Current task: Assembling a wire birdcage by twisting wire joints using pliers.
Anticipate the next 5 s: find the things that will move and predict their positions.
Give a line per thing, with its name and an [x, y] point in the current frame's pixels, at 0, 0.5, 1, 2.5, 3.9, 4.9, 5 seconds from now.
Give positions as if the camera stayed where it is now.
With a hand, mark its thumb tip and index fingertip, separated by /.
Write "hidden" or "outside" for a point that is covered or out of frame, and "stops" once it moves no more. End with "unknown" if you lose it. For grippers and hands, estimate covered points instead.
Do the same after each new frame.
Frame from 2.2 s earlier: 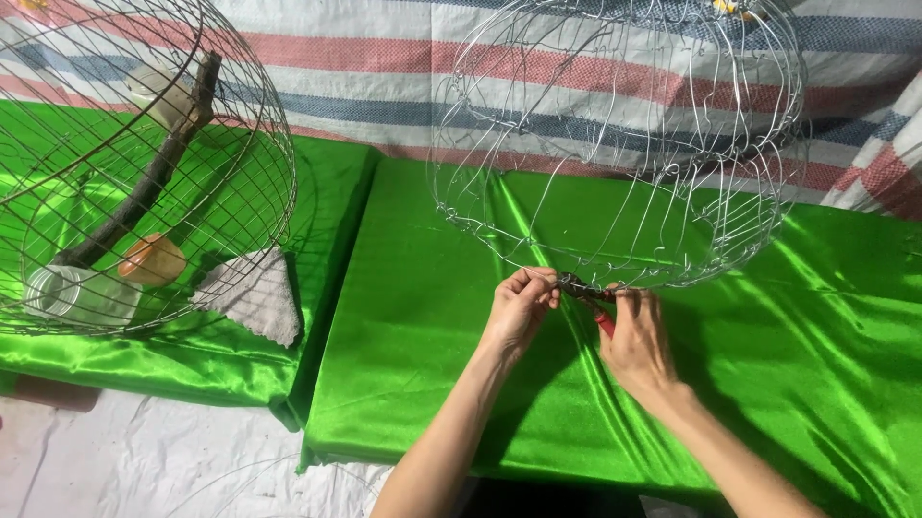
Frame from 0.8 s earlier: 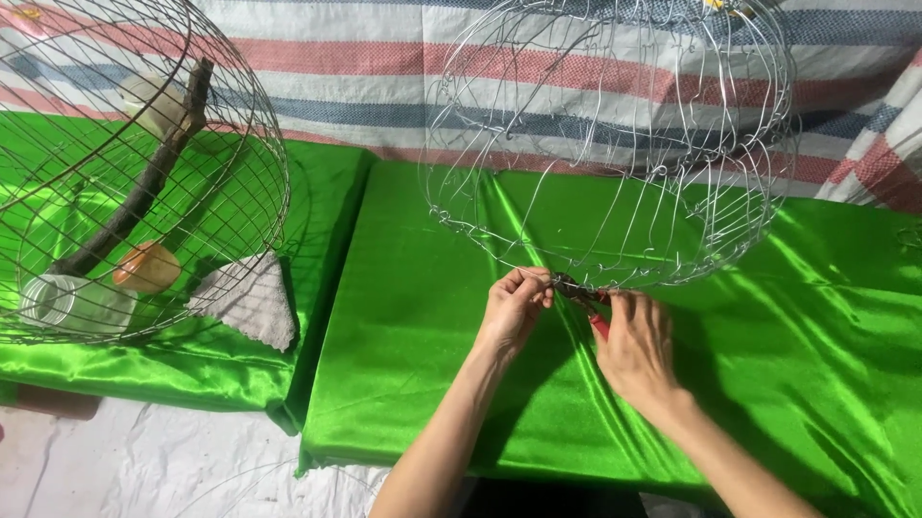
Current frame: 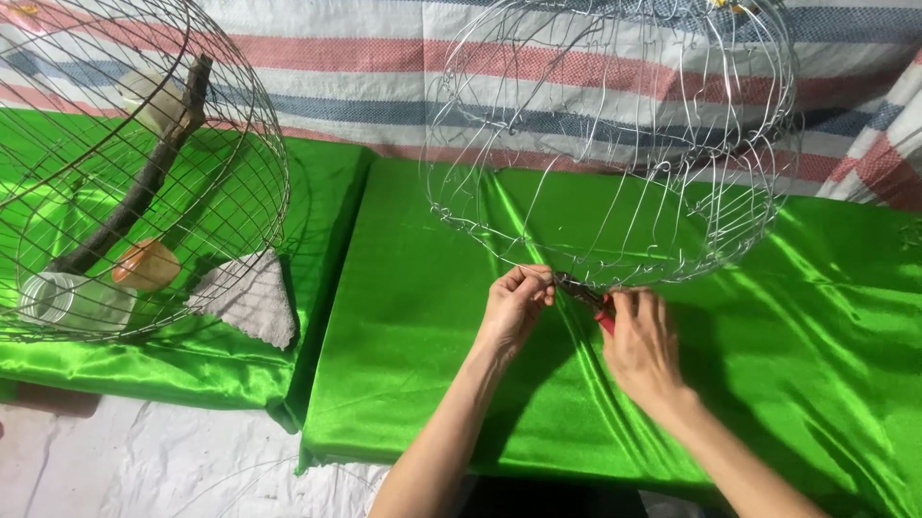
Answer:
right hand: [609, 325]/[616, 300] [619, 343]/[617, 314] [610, 328]/[623, 300] stops

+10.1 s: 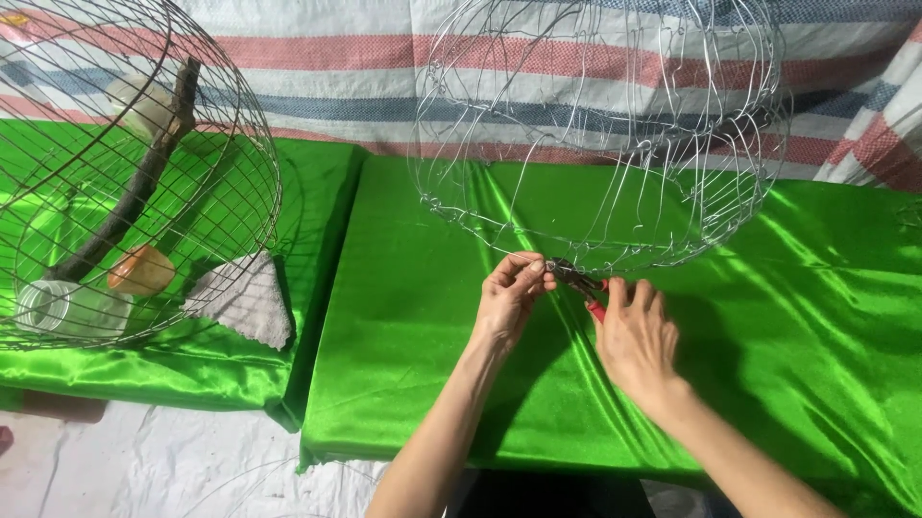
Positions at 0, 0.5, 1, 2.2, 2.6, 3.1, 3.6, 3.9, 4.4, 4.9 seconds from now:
red-handled pliers: [583, 286] [583, 285] [585, 283] [584, 269] [582, 268] [582, 268] [584, 266] [583, 268] [585, 282] [599, 297]
right hand: [603, 318]/[617, 290] [603, 316]/[616, 289] [601, 308]/[617, 284] [600, 291]/[600, 263] [605, 289]/[605, 271] [604, 290]/[607, 265] [604, 282]/[604, 260] [602, 280]/[606, 272] [600, 314]/[601, 290] [613, 327]/[613, 302]

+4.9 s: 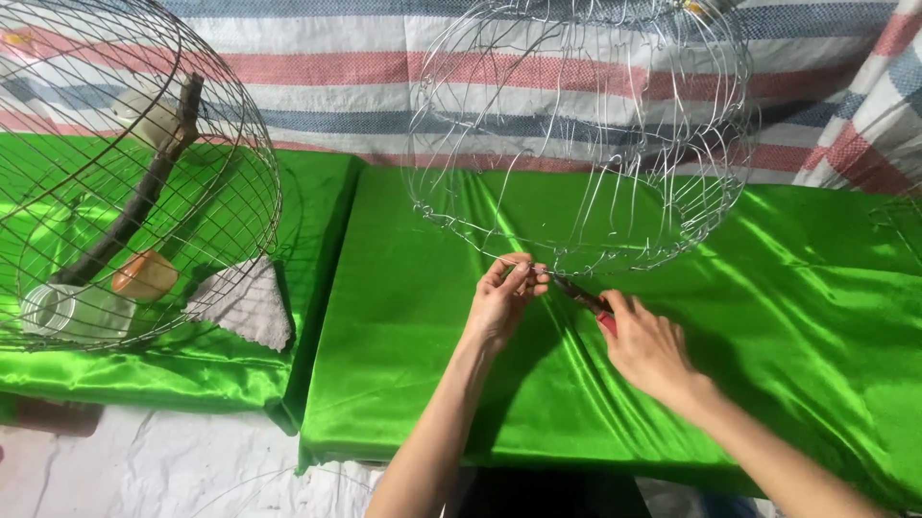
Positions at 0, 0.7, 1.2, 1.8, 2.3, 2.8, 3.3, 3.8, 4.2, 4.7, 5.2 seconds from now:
red-handled pliers: [588, 301] [591, 298] [606, 292] [598, 305] [603, 286] [598, 290] stops
silver wire birdcage frame: [581, 124] [585, 128] [587, 120] [585, 128] [586, 112] [583, 110] stops
left hand: [526, 263]/[528, 257] [536, 274]/[537, 265] [537, 260]/[538, 251] [536, 273]/[537, 264] [541, 254]/[544, 243] stops
right hand: [604, 331]/[603, 308] [597, 320]/[610, 291] [601, 314]/[613, 280] [598, 330]/[610, 299] [601, 309]/[612, 278] [606, 314]/[621, 279] [649, 283]/[649, 265] [578, 258]/[621, 220] [575, 251]/[618, 224] [588, 247]/[612, 221] [584, 254]/[615, 219]

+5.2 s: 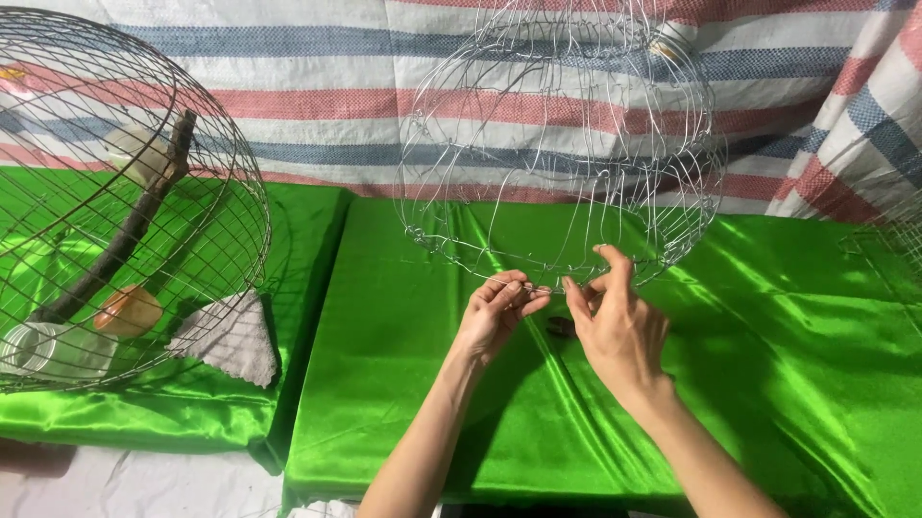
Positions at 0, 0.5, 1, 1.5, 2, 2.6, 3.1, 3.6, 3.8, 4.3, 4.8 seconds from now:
red-handled pliers: [563, 327] [563, 327] [563, 327] [590, 336] [581, 338] [565, 316] [572, 297] [577, 293] [579, 294] [577, 304] [582, 306]
right hand: [570, 287]/[598, 253] [596, 328]/[589, 313] [613, 360]/[625, 325] [614, 365]/[620, 318] [641, 377]/[610, 323] [617, 357]/[604, 313] [584, 334]/[594, 303] [594, 333]/[609, 300] [590, 334]/[604, 302] [590, 335]/[597, 312] [590, 339]/[593, 316]

